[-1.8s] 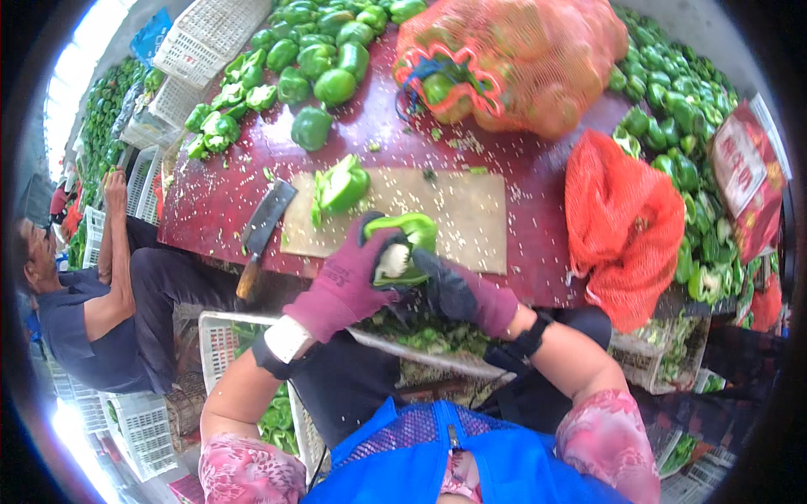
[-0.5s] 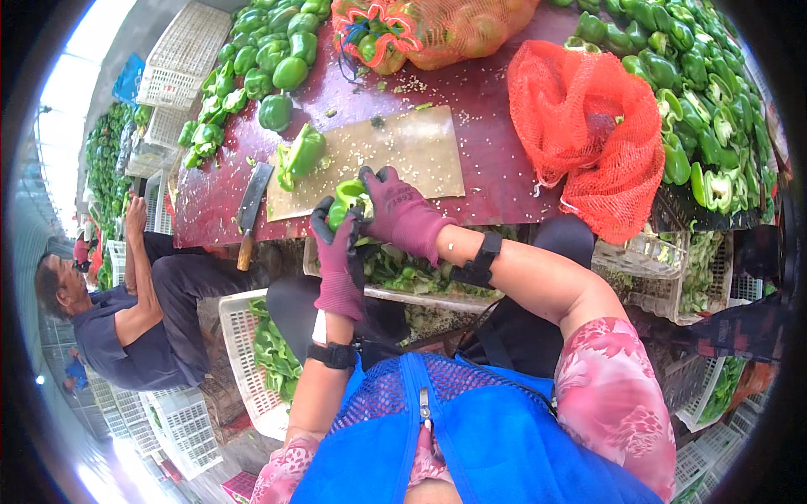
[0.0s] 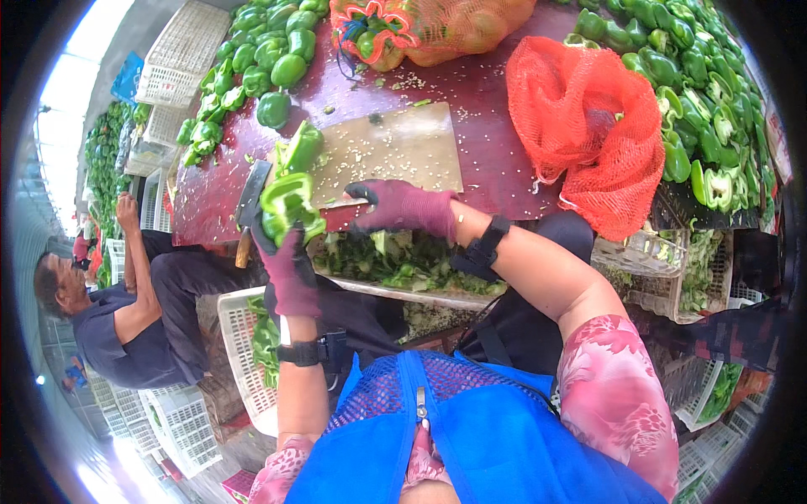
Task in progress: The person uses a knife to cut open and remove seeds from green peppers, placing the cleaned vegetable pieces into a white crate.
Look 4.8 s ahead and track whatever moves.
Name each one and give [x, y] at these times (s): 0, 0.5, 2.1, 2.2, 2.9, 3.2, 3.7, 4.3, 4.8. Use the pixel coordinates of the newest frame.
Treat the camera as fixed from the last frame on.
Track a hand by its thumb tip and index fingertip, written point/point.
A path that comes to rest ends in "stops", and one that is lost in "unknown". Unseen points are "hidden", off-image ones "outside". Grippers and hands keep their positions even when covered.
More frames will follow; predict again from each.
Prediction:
green pepper slice: [281, 159] [281, 159] [364, 230] [362, 234] [263, 296] hidden hidden hidden hidden
green pepper half: [303, 146] [303, 146] [303, 146] [303, 146] [303, 146] [303, 146] [307, 144] [366, 185] [373, 185]
left hand: [303, 231]/[288, 204] [241, 310]/[218, 284] [333, 229]/[332, 209] [333, 230]/[332, 210] [223, 285]/[217, 269] [234, 349]/[215, 332] [313, 169]/[295, 139] [346, 203]/[327, 181] [383, 214]/[355, 171]
right hand: [354, 218]/[347, 202] [365, 206]/[368, 188] [348, 224]/[352, 216] [348, 225]/[354, 216] [392, 129]/[390, 143] [394, 252]/[378, 231] [363, 175]/[375, 183] [368, 191]/[391, 143] [372, 174]/[391, 150]

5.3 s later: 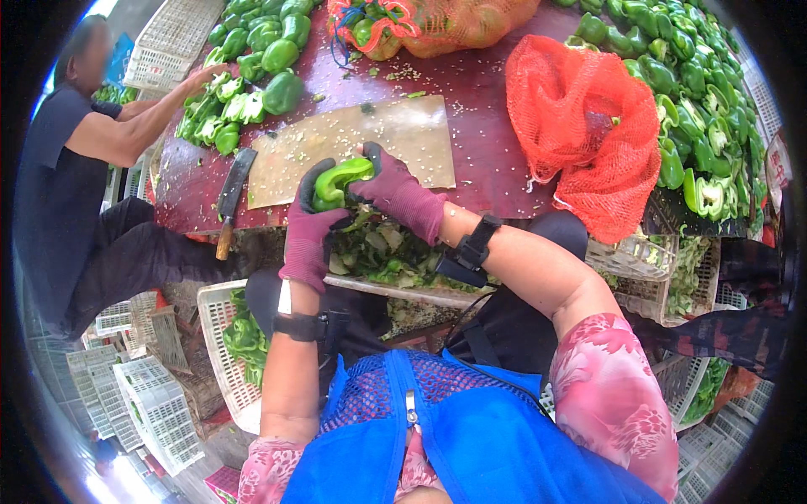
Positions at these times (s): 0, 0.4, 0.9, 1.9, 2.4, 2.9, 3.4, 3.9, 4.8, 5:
green pepper half: [340, 183] [302, 198] [264, 202] hidden hidden hidden hidden hidden hidden hidden
green pepper half: hidden hidden hidden [257, 114] [260, 118] [335, 210] [334, 183] [337, 189] [334, 190] [329, 196]
left hand: [348, 213]/[328, 162] [301, 220]/[295, 198] [263, 228]/[253, 187] [275, 135]/[256, 107] [267, 138]/[251, 115] [296, 207]/[307, 194] [330, 204]/[306, 176] [326, 198]/[310, 195] [317, 188]/[310, 169] [308, 190]/[311, 177]
right hand: [347, 187]/[363, 145] [358, 191]/[339, 166] [357, 199]/[353, 192] [363, 186]/[374, 159] [362, 177]/[360, 157] [334, 198]/[320, 185] [343, 195]/[331, 200] [335, 198]/[339, 180] [343, 191]/[357, 179] [340, 189]/[343, 181]

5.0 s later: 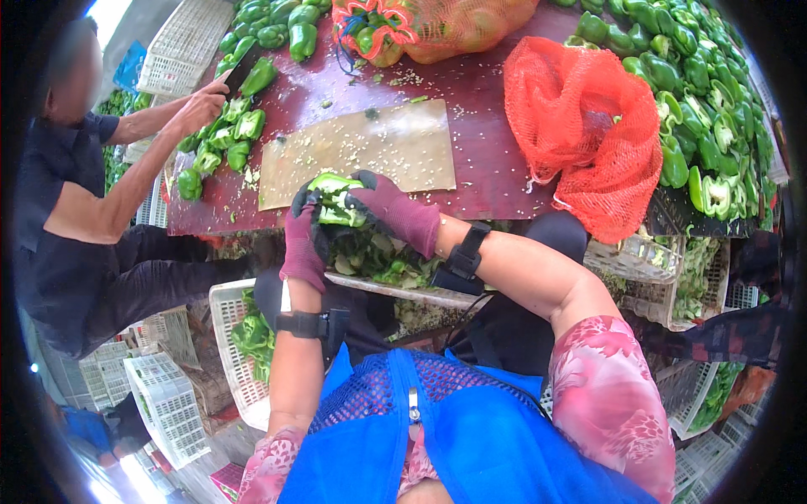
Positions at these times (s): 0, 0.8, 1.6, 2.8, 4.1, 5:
green pepper half: [335, 199] [312, 197] [331, 206] [239, 240] hidden hidden
green pepper half: [238, 155] [238, 155] [238, 155] [238, 155] [266, 166] [340, 212]
left hand: [315, 193]/[318, 181] [300, 204]/[281, 178] [338, 215]/[311, 194] [234, 262]/[223, 230] [262, 154]/[268, 145] [339, 198]/[334, 185]
right hand: [345, 192]/[349, 185] [338, 217]/[353, 193] [352, 209]/[354, 200] [370, 202]/[371, 193] [372, 192]/[373, 170] [357, 216]/[363, 185]

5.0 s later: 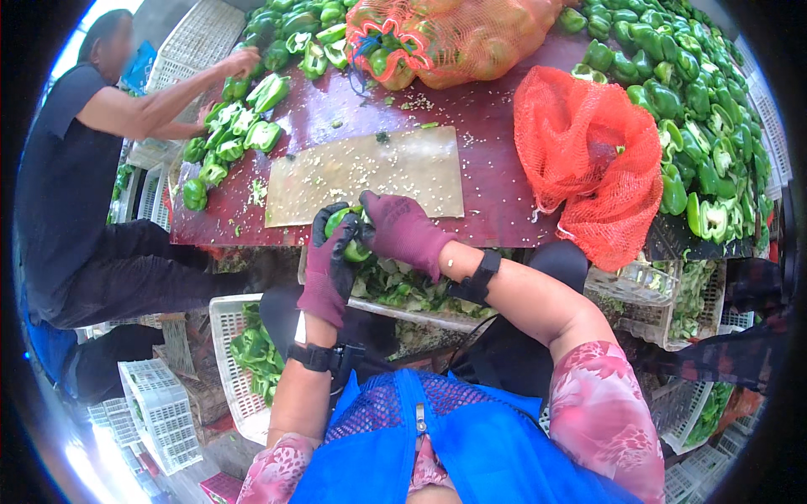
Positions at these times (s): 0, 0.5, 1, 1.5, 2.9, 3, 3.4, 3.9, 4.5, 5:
green pepper half: [348, 233] [295, 232] [251, 258] hidden hidden hidden hidden hidden hidden hidden
green pepper half: [262, 135] [262, 135] [262, 135] [262, 135] [347, 196] [341, 210] [332, 231] [330, 230] [337, 236] [339, 236]
left hand: [349, 219]/[343, 206] [275, 229]/[284, 208] [255, 272]/[253, 240] [264, 223]/[245, 204] [335, 235]/[324, 207] [347, 235]/[334, 212] [310, 227]/[313, 216] [333, 242]/[316, 215] [340, 248]/[325, 229] [341, 260]/[325, 235]
right hand: [364, 237]/[371, 207] [373, 180]/[359, 196] [368, 215]/[371, 211] [368, 222]/[378, 212] [360, 199]/[363, 186] [358, 224]/[366, 190] [358, 242]/[345, 203] [356, 248]/[350, 206] [362, 253]/[361, 218] [353, 250]/[355, 217]

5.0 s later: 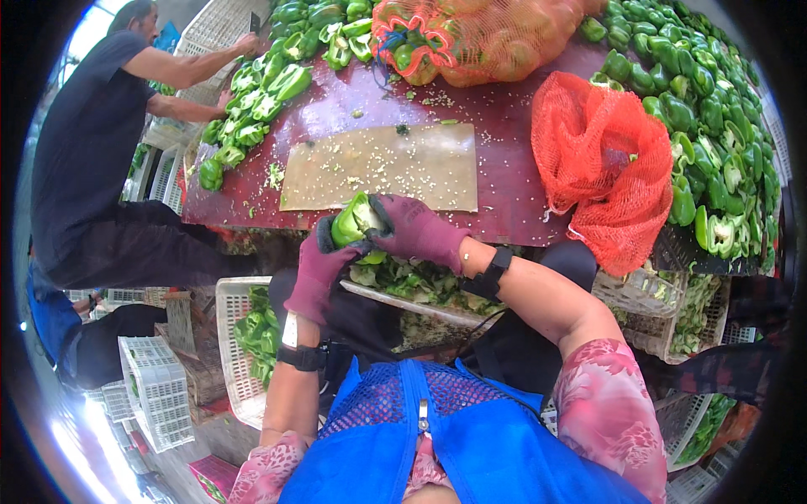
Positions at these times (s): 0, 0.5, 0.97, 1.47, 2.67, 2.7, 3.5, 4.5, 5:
green pepper half: [357, 223] [359, 230] [307, 228] [242, 254] hidden hidden hidden hidden hidden
long green pepper half: [290, 82] [290, 82] [290, 82] [290, 82] [327, 125] [328, 132] [370, 217] [328, 218] [362, 215]
left hand: [356, 247]/[343, 221] [340, 241]/[343, 218] [310, 239]/[308, 221] [250, 275]/[232, 253] [314, 130]/[308, 115] [317, 137]/[310, 120] [376, 239]/[355, 204] [322, 234]/[318, 217] [360, 238]/[352, 216]
right hand: [369, 237]/[374, 205] [370, 237]/[383, 216] [382, 218]/[376, 232] [390, 222]/[394, 212] [394, 196]/[404, 161] [395, 192]/[405, 152] [373, 224]/[391, 193] [379, 242]/[379, 227] [368, 245]/[368, 233]

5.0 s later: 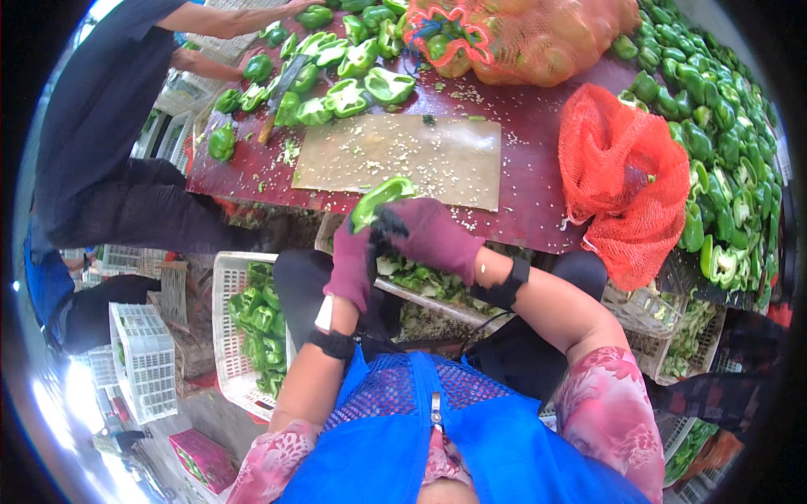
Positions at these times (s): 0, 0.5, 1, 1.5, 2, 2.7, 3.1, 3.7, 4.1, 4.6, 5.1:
long green pepper half: [381, 202] [250, 223] hidden hidden hidden hidden hidden hidden hidden hidden hidden
tan cutting mat: [398, 157] [398, 157] [398, 157] [398, 157] [398, 157] [398, 157] [407, 176] [407, 194] [396, 202] [394, 87] [411, 114]
left hand: [373, 225]/[367, 201] [252, 234]/[240, 218] [282, 374]/[245, 359] [273, 330]/[247, 331] [311, 347]/[294, 332] [275, 218]/[265, 198] [379, 214]/[375, 182] [344, 201]/[337, 134] [323, 181]/[319, 155] [299, 125]/[312, 104] [315, 148]/[331, 127]
right hand: [383, 233]/[384, 221] [416, 230]/[424, 214] [446, 168]/[448, 152] [448, 185]/[446, 161] [451, 180]/[453, 159] [435, 197]/[440, 165] [456, 200]/[463, 170] [458, 203]/[467, 141] [451, 187]/[443, 156] [465, 75]/[462, 58] [477, 101]/[473, 98]

